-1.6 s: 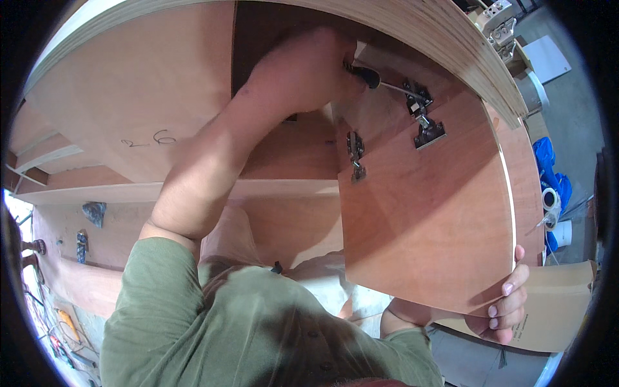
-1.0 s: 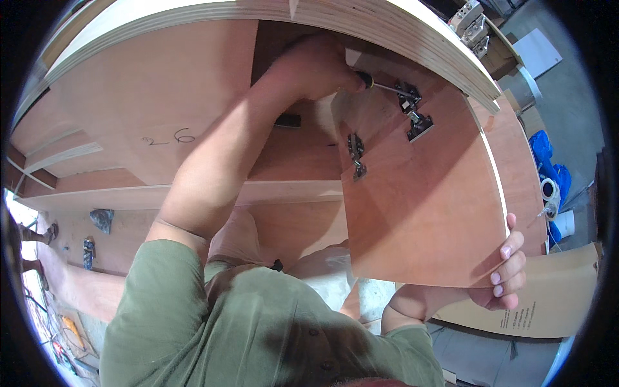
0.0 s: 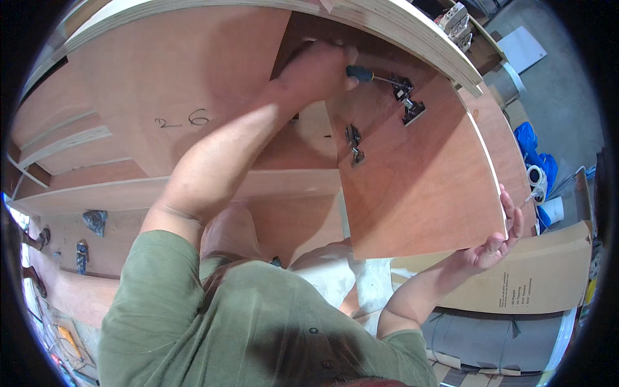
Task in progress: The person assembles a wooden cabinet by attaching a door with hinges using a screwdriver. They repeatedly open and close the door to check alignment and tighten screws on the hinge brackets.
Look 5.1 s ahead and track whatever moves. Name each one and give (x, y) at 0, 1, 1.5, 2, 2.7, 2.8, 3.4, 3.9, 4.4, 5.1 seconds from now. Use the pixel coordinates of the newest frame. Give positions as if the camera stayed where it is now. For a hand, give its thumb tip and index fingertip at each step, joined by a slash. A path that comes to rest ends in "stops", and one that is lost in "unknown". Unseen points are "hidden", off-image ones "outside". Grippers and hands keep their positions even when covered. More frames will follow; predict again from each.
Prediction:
black and yellow screwdriver: (368, 75) (367, 72) hidden hidden (353, 78) (351, 80) (352, 77) (349, 63) stops
left hand: (350, 78)/(346, 60) (349, 66)/(342, 57) (345, 73)/(345, 64) (348, 73)/(346, 61) (342, 87)/(333, 75) (339, 91)/(331, 78) (342, 79)/(333, 65) (314, 38)/(322, 34) (302, 37)/(310, 49) (301, 36)/(308, 51)

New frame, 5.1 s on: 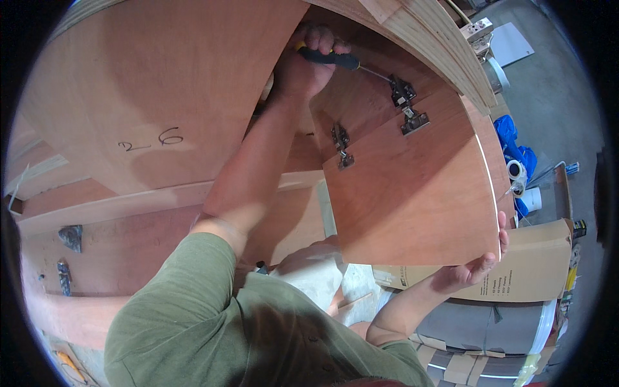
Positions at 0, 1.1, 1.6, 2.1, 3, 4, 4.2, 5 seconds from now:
black and yellow screwdriver: (348, 62) (339, 65) (340, 65) (348, 69) (342, 78) (251, 206) (232, 216) (219, 226)
plywood cabinet door with two hinges, faintly marked 12: (414, 195) (411, 194) (413, 198) (412, 200) (413, 197) (403, 194) (365, 148) (333, 115)
left hand: (292, 28)/(300, 46) (281, 38)/(300, 33) (282, 38)/(298, 36) (283, 24)/(291, 40) (289, 51)/(299, 61) (262, 212)/(259, 213) (245, 219)/(246, 212) (232, 233)/(227, 232)
right hand: (486, 252)/(511, 235) (486, 260)/(501, 232) (479, 253)/(496, 238) (489, 254)/(505, 228) (492, 254)/(504, 230) (364, 281)/(394, 228) (306, 247)/(321, 212) (259, 243)/(256, 234)

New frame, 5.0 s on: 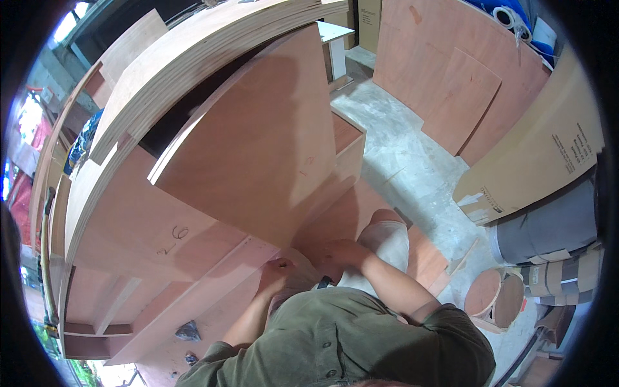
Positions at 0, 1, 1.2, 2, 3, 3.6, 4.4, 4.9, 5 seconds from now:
black and yellow screwdriver: (282, 265) (324, 244) (329, 244) (326, 243) (329, 246) (332, 239) (321, 247) (290, 257) (282, 256)
left hand: (295, 265)/(293, 266) (335, 245)/(336, 242) (341, 247)/(342, 244) (335, 245)/(334, 242) (324, 250)/(323, 245) (327, 249)/(324, 240) (319, 259)/(322, 247) (298, 266)/(295, 263) (292, 266)/(289, 263)
right hand: (327, 260)/(322, 253) (322, 260)/(309, 249) (330, 257)/(320, 249) (330, 241)/(324, 236) (329, 246)/(324, 237) (331, 240)/(326, 231) (326, 249)/(314, 235) (335, 201)/(332, 198) (330, 180)/(325, 177)

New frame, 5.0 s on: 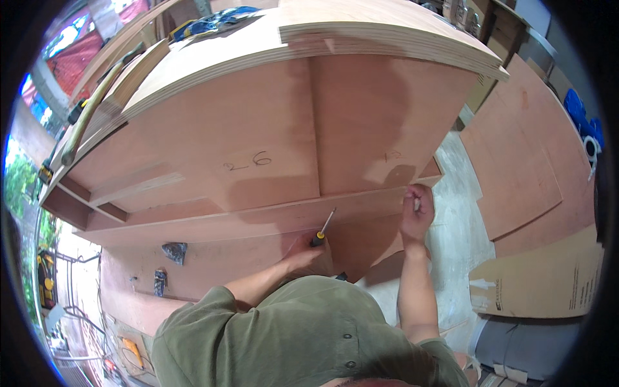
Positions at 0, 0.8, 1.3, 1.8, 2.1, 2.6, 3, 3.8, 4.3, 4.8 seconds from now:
black and yellow screwdriver: (320, 235) (323, 247) (336, 241) (345, 245) (340, 254) (317, 258) (314, 243) (383, 154) (383, 115) (382, 112)
plywood cabinet door with two hinges, faintly marked 12: (384, 128) (384, 128) (384, 128) (384, 128) (384, 128) (400, 142) (423, 165) (477, 194) stops
plywood cabinet door marked 2-6: (234, 137) (242, 146) (244, 156) (250, 155) (259, 160) (237, 169) (241, 135) stops
left hand: (324, 248)/(323, 244) (324, 258)/(329, 247) (336, 257)/(340, 245) (346, 259)/(349, 248) (342, 265)/(344, 254) (329, 267)/(329, 262) (325, 256)/(326, 253) (369, 169)/(371, 157) (368, 124)/(361, 118) (366, 118)/(361, 114)
right hand: (408, 196)/(406, 191) (312, 180)/(325, 148) (346, 186)/(335, 175) (341, 174)/(335, 158) (343, 183)/(332, 165) (353, 208)/(343, 189) (384, 244)/(376, 233) (455, 262)/(491, 269) (448, 262)/(485, 267) (448, 263)/(484, 266)

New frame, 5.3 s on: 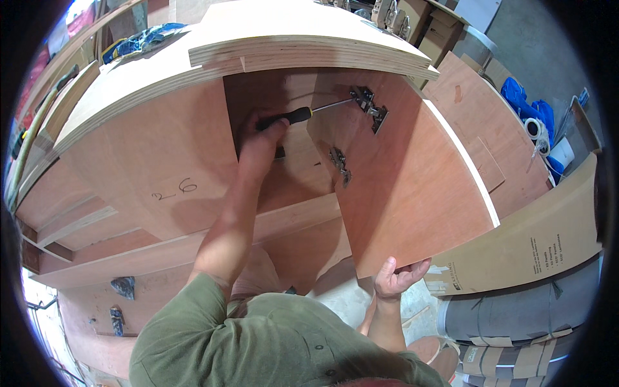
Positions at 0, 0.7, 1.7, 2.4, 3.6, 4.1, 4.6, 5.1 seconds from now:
black and yellow screwdriver: (302, 114) (303, 119) (301, 105) (302, 103) (303, 101) (304, 109) (290, 185) (258, 248)
plywood cabinet door with two hinges, faintly marked 12: (413, 192) (414, 190) hidden (414, 192) (411, 192) (408, 192) (403, 196) (371, 184)
left hand: (284, 122)/(277, 117) (282, 135)/(275, 126) (276, 121)/(263, 99) (269, 99)/(267, 108) (271, 98)/(276, 98) (278, 119)/(274, 107) (287, 202)/(274, 181) (262, 256)/(253, 240)

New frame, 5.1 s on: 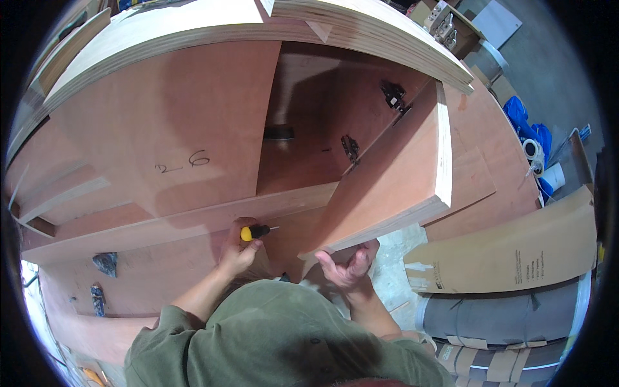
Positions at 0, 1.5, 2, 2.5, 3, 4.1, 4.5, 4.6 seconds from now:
black and yellow screwdriver: (258, 231) (262, 250) (264, 242) (269, 242) (264, 234) (260, 220) stops
plywood cabinet door with two hinges, faintly marked 12: (387, 179) (337, 123) stops
left hand: (262, 239)/(253, 223) (264, 259)/(262, 247) (268, 248)/(266, 232) (272, 249)/(270, 235) (265, 242)/(264, 228) (261, 225)/(256, 210) stops
right hand: (319, 254)/(361, 254) (288, 263)/(283, 252) (290, 261)/(289, 245) (292, 258)/(291, 242) (290, 259)/(292, 242) (290, 260)/(290, 240) (286, 258)/(284, 250) (285, 255)/(284, 247)

